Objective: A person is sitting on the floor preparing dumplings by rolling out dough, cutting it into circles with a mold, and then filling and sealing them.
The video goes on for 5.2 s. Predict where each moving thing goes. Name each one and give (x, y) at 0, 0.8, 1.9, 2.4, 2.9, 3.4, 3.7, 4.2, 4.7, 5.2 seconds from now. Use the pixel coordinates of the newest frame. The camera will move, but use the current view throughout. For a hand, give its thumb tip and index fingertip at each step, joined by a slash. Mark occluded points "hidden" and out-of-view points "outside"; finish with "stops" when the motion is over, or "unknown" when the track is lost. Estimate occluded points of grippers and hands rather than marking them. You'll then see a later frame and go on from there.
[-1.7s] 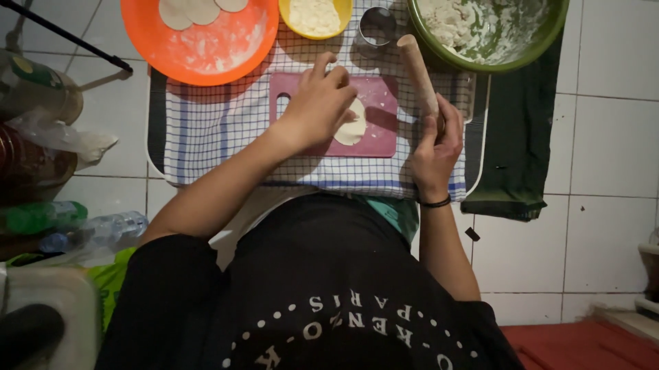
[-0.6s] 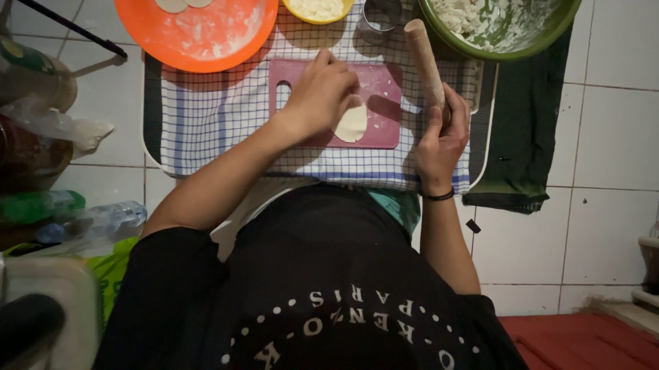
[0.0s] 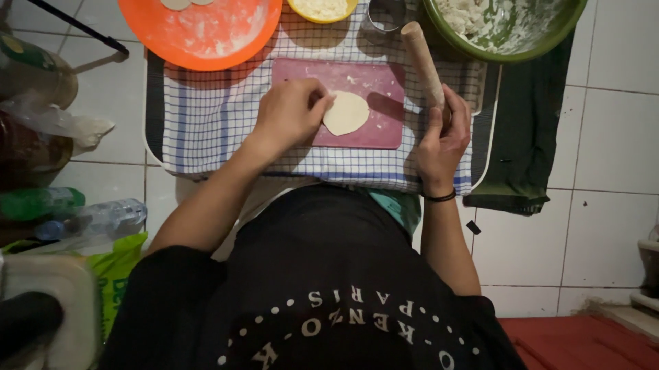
wooden rolling pin: (427, 74) (424, 75) (349, 121) (350, 102) (353, 113) (356, 91) (357, 92) (353, 104) (355, 101) (356, 88)
left hand: (327, 103)/(324, 102) (330, 108)/(332, 97) (326, 139)/(323, 99) (334, 107)/(324, 63) (336, 127)/(324, 82) (340, 80)/(328, 42) (341, 82)/(329, 39) (337, 110)/(326, 61) (327, 106)/(329, 97) (329, 96)/(329, 84)
right hand: (434, 108)/(441, 87) (434, 107)/(438, 86) (369, 131)/(366, 107) (369, 99)/(387, 67) (361, 119)/(387, 81) (371, 77)/(392, 54) (369, 79)/(397, 48) (367, 103)/(392, 65) (379, 115)/(382, 110) (383, 102)/(383, 89)

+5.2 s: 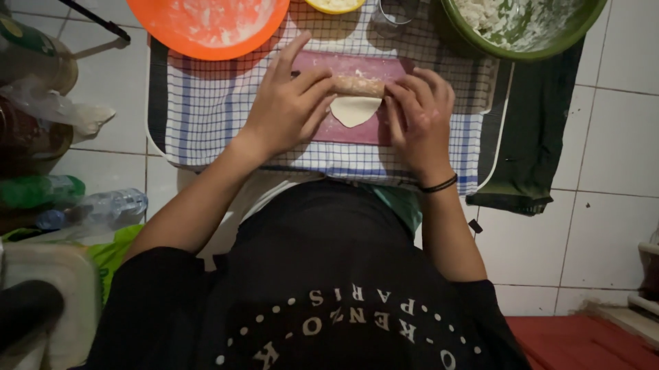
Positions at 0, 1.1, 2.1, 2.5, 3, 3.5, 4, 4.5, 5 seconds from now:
wooden rolling pin: (361, 86) (355, 87) (354, 85) (355, 81) (355, 78) (356, 76) (360, 72) (388, 55) (363, 62)
left hand: (333, 94)/(334, 81) (358, 127)/(351, 119) (353, 137)/(353, 109) (354, 141)/(353, 111) (361, 139)/(360, 105) (365, 135)/(364, 100) (365, 133)/(364, 99) (361, 124)/(366, 103) (362, 59)/(361, 41)
right hand: (388, 101)/(388, 87) (385, 101)/(386, 83) (387, 98)/(388, 84) (383, 94)/(383, 81) (383, 90)/(381, 70) (387, 97)/(384, 75) (383, 96)/(387, 78) (399, 86)/(400, 67) (380, 102)/(378, 84)

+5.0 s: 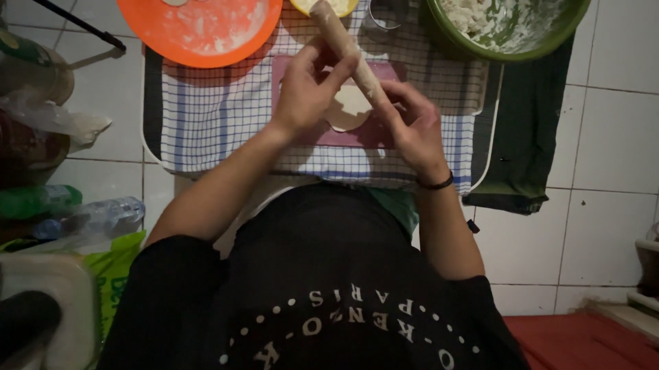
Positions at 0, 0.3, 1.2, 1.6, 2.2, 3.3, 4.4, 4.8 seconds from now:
wooden rolling pin: (357, 65) (358, 78) (349, 68) (337, 61) (341, 63) (338, 65) (347, 65) (347, 67)
left hand: (356, 62)/(355, 45) (357, 81)/(353, 74) (345, 65)/(346, 59) (333, 52)/(330, 50) (331, 55)/(327, 47) (333, 59)/(328, 47) (320, 51)/(316, 41) (322, 52)/(316, 45)
right hand: (376, 104)/(373, 86) (371, 101)/(364, 101) (364, 103)/(357, 75) (391, 83)/(390, 70) (367, 91)/(361, 73) (361, 94)/(362, 77) (369, 89)/(371, 67) (369, 89)/(370, 65)

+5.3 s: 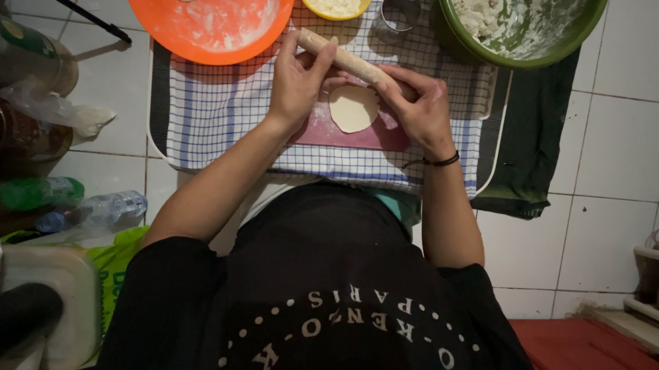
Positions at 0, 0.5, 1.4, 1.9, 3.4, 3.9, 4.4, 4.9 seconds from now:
wooden rolling pin: (356, 66) (357, 63) (354, 65) (358, 63) (371, 67) stops
left hand: (331, 50)/(323, 42) (333, 49)/(323, 46) (337, 53)/(322, 50) (332, 48)/(323, 50) (344, 60)/(335, 57) stops
right hand: (376, 88)/(380, 65) (378, 86)/(383, 65) (379, 84)/(382, 82) (382, 84)/(391, 59) (397, 79)/(423, 56) (397, 79)/(420, 60) (405, 74)/(425, 52) (397, 79)/(428, 45)

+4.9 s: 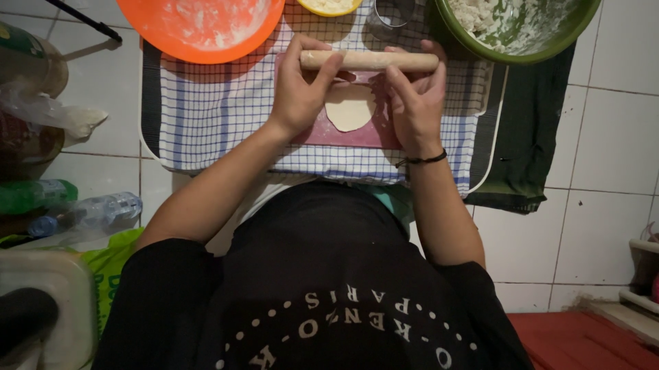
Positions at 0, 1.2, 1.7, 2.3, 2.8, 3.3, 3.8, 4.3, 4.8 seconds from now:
wooden rolling pin: (369, 62) (367, 62) (365, 93) (357, 112) (356, 127) (358, 145) (395, 67) (404, 50) (398, 49)
left hand: (342, 60)/(330, 54) (340, 61)/(328, 49) (339, 93)/(343, 73) (329, 96)/(326, 58) (327, 126)/(324, 91) (331, 148)/(334, 134) (324, 112)/(319, 87) (326, 114)/(319, 97) (320, 114)/(319, 101)
right hand: (393, 75)/(424, 40) (411, 65)/(418, 48) (390, 107)/(395, 91) (377, 103)/(395, 62) (371, 130)/(394, 93) (375, 154)/(380, 138) (416, 83)/(424, 67) (434, 80)/(428, 56) (384, 31)/(386, 25)

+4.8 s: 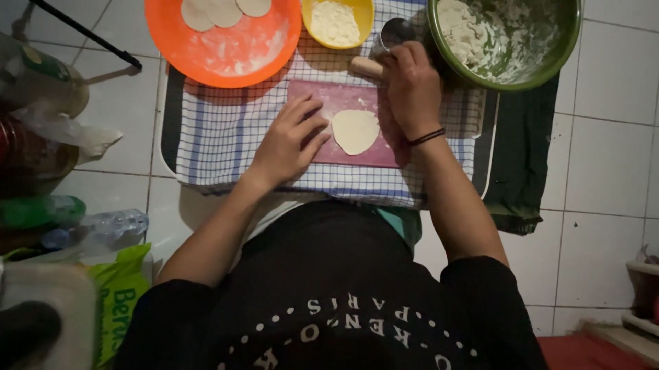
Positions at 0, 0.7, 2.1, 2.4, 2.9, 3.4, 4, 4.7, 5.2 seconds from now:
round metal ring cutter: (396, 36) (372, 126) (356, 130) (358, 130) (357, 130) (359, 131) (356, 132) stops
left hand: (326, 137)/(326, 125) (331, 134)/(328, 123) (325, 133)/(329, 113) (338, 143)/(345, 129) (343, 140)/(342, 136) (343, 139)/(346, 129) (336, 151)/(350, 99) (336, 149)/(345, 92) (349, 148)/(345, 92)
right hand: (388, 62)/(389, 57) (361, 143)/(366, 141) (354, 146)/(362, 133) (359, 143)/(366, 125) (357, 144)/(361, 127) (359, 147)/(363, 146) (357, 147)/(363, 148) stops

